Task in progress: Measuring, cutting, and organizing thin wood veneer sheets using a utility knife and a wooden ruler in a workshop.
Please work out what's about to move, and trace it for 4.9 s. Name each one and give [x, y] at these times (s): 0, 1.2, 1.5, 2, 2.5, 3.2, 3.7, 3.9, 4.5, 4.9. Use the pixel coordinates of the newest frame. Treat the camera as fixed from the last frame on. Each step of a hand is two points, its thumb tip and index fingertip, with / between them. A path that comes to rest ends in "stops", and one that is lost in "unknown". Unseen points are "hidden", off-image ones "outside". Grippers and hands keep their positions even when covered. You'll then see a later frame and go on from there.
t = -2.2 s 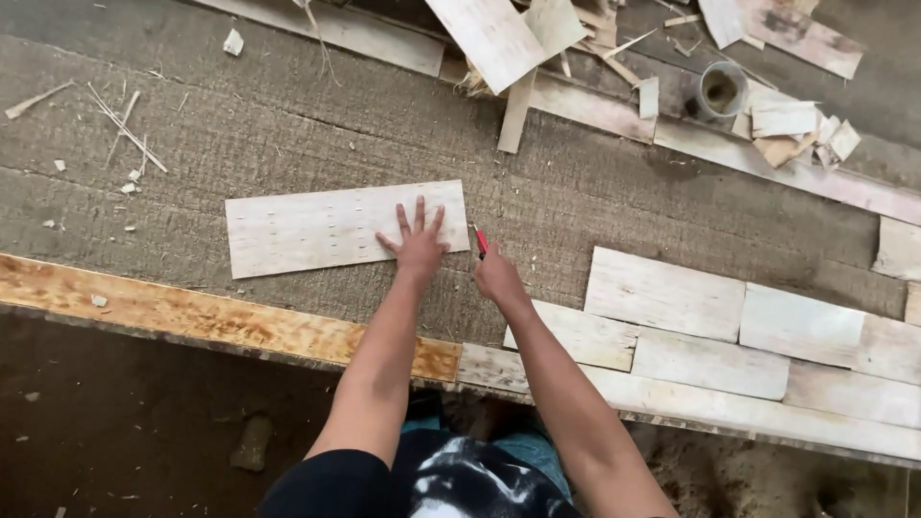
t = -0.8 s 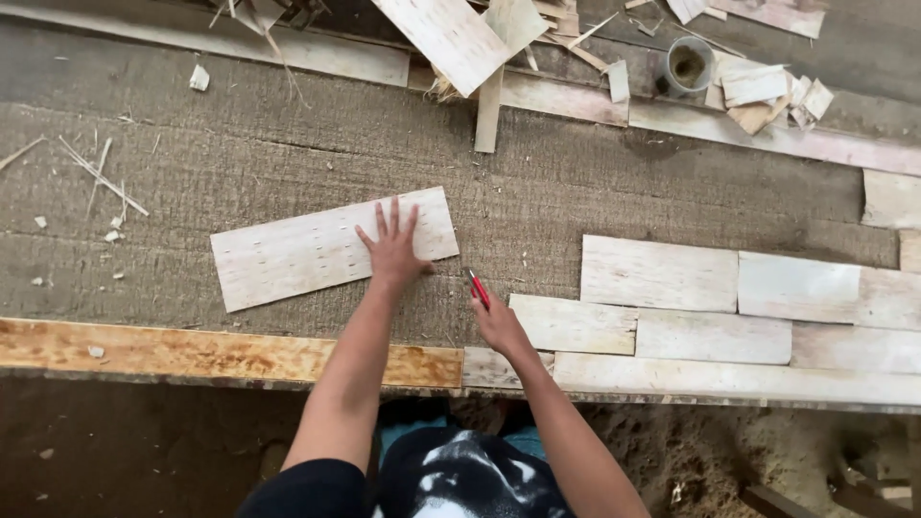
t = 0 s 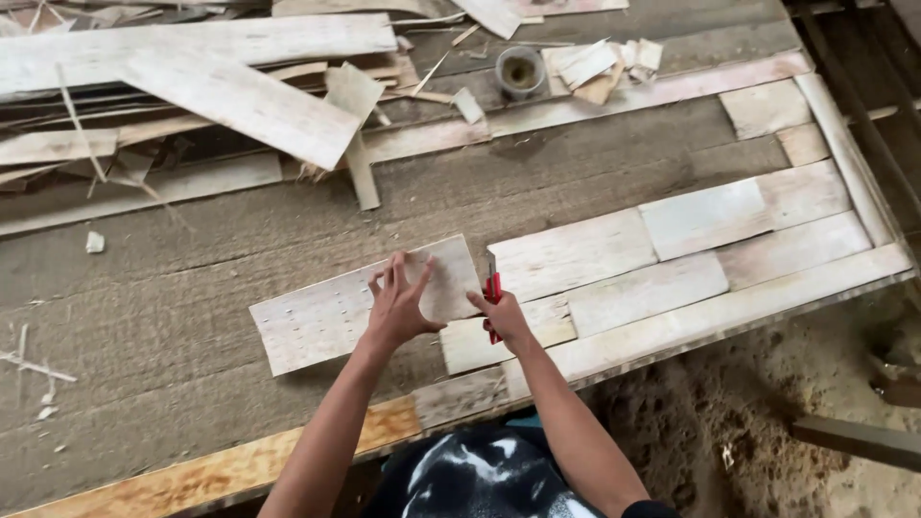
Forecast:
red utility knife: [494, 295] [698, 238] [721, 221] [764, 185] [754, 137] stops
pale rectangular veneer sheet: [367, 305] [573, 218] [574, 212] [644, 194] [655, 153] [652, 135] stops
left hand: [444, 333]/[432, 259] [457, 228]/[459, 214] [458, 228]/[457, 215] [574, 218]/[549, 203] [610, 177]/[578, 165] [616, 161]/[581, 145] [616, 175]/[576, 150] stops
right hand: [467, 292]/[475, 300] [675, 236]/[678, 238] [692, 227]/[699, 215] [746, 196]/[748, 187] [740, 153]/[740, 147] [736, 144]/[739, 139] stops

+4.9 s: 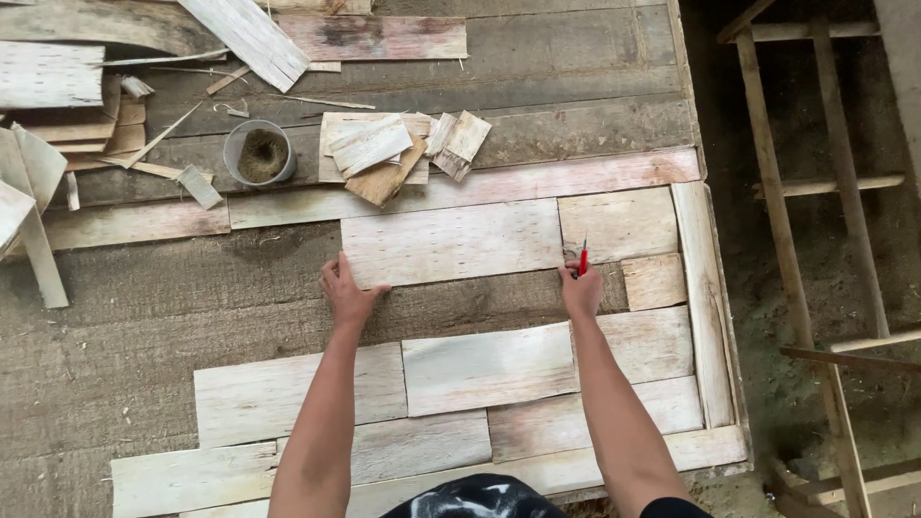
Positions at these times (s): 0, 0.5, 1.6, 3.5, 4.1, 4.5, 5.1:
red utility knife: [583, 262] [584, 262] [582, 271] outside outside outside [97, 452]
left hand: [390, 285]/[341, 252] [389, 289]/[343, 254] [362, 293]/[332, 268] unknown
right hand: [558, 270]/[564, 267] [559, 270]/[565, 268] [560, 272]/[567, 271] outside outside outside [86, 468]/[90, 465]

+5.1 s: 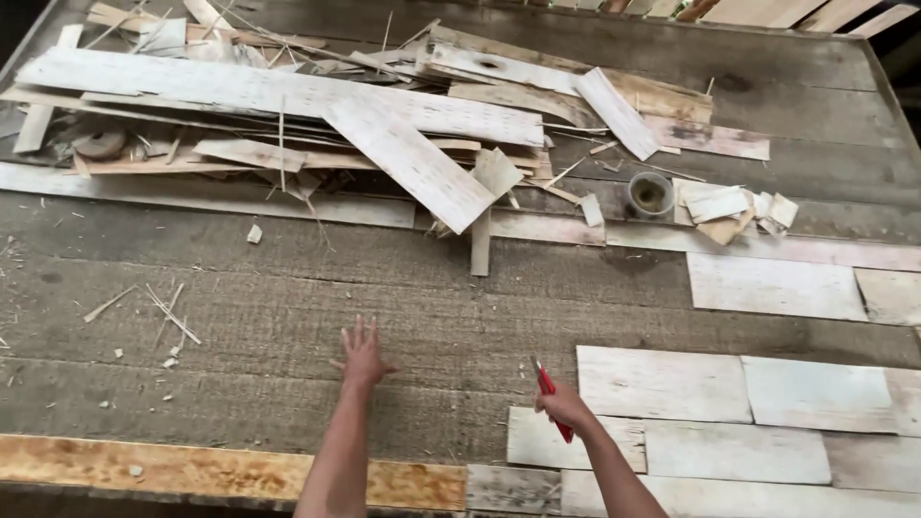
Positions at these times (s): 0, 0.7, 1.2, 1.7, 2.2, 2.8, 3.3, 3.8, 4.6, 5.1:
red utility knife: [548, 388] [482, 228] [479, 281] [498, 273] [559, 230] [477, 163] [443, 138] [464, 83] [407, 185] [419, 117]
pale speckled veneer sheet: [409, 163] [408, 163] [412, 200] [394, 202] [531, 130] [567, 122] stops
long white veneer strip with brown mottled back: [281, 94] [281, 94] [281, 94] [281, 94] [281, 94] [281, 94] [295, 92] [292, 73] [338, 87] [337, 80]
long tan veneer strip with dark stains: hidden hidden hidden hidden hidden hidden [251, 107] [355, 101] [292, 140] [334, 104]
left hand: [399, 368]/[372, 319] [399, 368]/[364, 320] [395, 371]/[361, 321] [381, 314]/[367, 300] [383, 281]/[380, 258] stops
right hand: [538, 400]/[538, 399] [463, 223]/[469, 235] [462, 273]/[467, 276] [478, 265]/[487, 262] [544, 217]/[554, 221] [475, 166]/[471, 159] [441, 134]/[456, 148] [461, 94]/[465, 97] [410, 192]/[405, 171] [420, 127]/[419, 121]

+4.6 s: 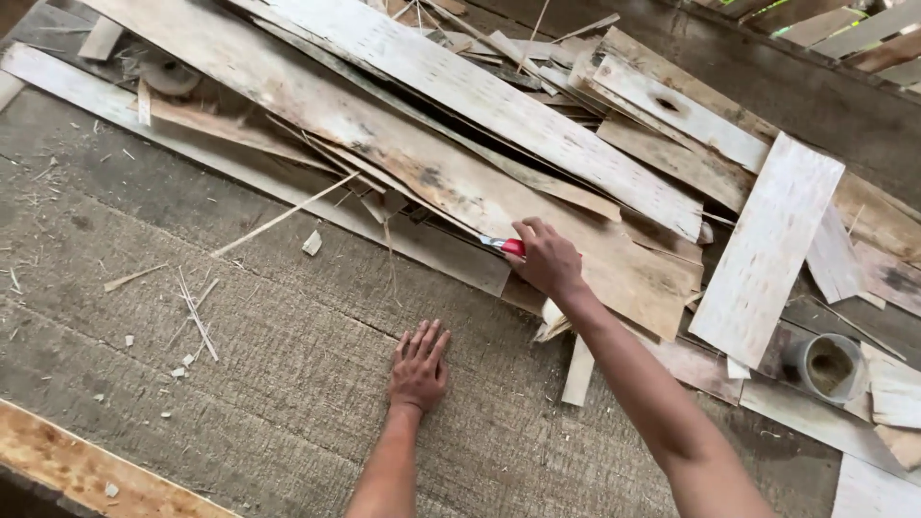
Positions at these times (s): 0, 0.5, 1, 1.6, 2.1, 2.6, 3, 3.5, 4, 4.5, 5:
red utility knife: [511, 248] [560, 173] [531, 208] [556, 184] [541, 184] [553, 153] [488, 207] [411, 212] [429, 295] [514, 419] [489, 444]
short cracked veneer piece: hidden hidden hidden hidden [398, 169] [398, 169] [398, 169] [355, 202] [378, 250] [463, 337] [465, 328]
long white veneer strip with brown mottled back: [468, 98] [470, 89] [474, 109] hidden hidden hidden hidden [432, 45] stops
long tan veneer strip with dark stains: [389, 151] [454, 122] [429, 132] [463, 116] [438, 121] stops
long orange-brown veneer strip: [259, 141] [259, 141] [390, 149] [407, 170] [395, 141] [412, 123] [363, 163] [430, 178] stops
right hand: [511, 258]/[514, 229] [555, 186]/[558, 178] [546, 234]/[551, 230] [544, 203]/[552, 181] [543, 197]/[544, 193] [557, 166]/[558, 163] [484, 234]/[489, 227] [390, 204]/[397, 218] [406, 297]/[416, 298] [495, 402]/[502, 400] [457, 413]/[477, 414]

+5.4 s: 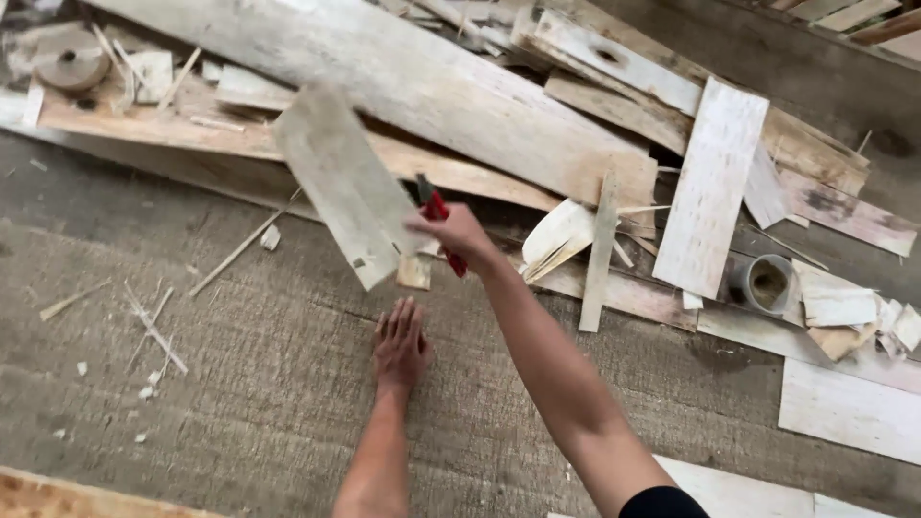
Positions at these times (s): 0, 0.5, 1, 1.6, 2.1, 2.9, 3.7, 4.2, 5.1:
red utility knife: [439, 219] [618, 264] [547, 366] [557, 178] [553, 179] [513, 156] [515, 146] [502, 160] [483, 193]
wooden ruler: [600, 252] [605, 256] [496, 378] [467, 382] stops
long tan veneer strip with dark stains: [389, 79] [389, 79] [389, 79] [389, 79] [389, 79] [335, 48] [439, 26] stops
long beige veneer strip: hidden hidden hidden hidden hidden hidden [358, 82] [357, 70] [331, 116]
right hand: [414, 234]/[424, 232] [586, 270]/[613, 263] [528, 386]/[536, 364] [549, 200]/[558, 177] [545, 192]/[558, 187] [519, 148]/[523, 158] [497, 168]/[514, 135] [502, 173]/[511, 163] [491, 183]/[474, 169]

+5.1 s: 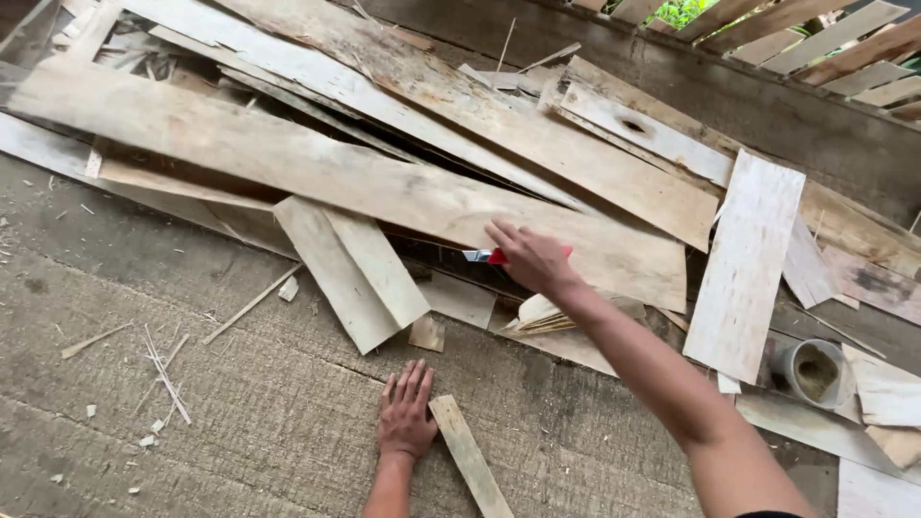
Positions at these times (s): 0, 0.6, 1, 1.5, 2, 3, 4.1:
red utility knife: [498, 256] [547, 193] [551, 182] [582, 134] [644, 51] [482, 504] outside
long white veneer strip with brown mottled back: [367, 98] [376, 99] [382, 96] [433, 74] [567, 49] outside outside
left hand: [427, 413]/[432, 367] [424, 416]/[432, 369] [426, 416]/[433, 369] [425, 414]/[433, 369] [429, 413]/[433, 367] [310, 472]/[320, 452] [260, 505]/[237, 489]
right hand: [507, 246]/[490, 231] [547, 198]/[546, 199] [564, 182]/[558, 184] [589, 133]/[583, 128] [638, 36]/[637, 36] outside outside

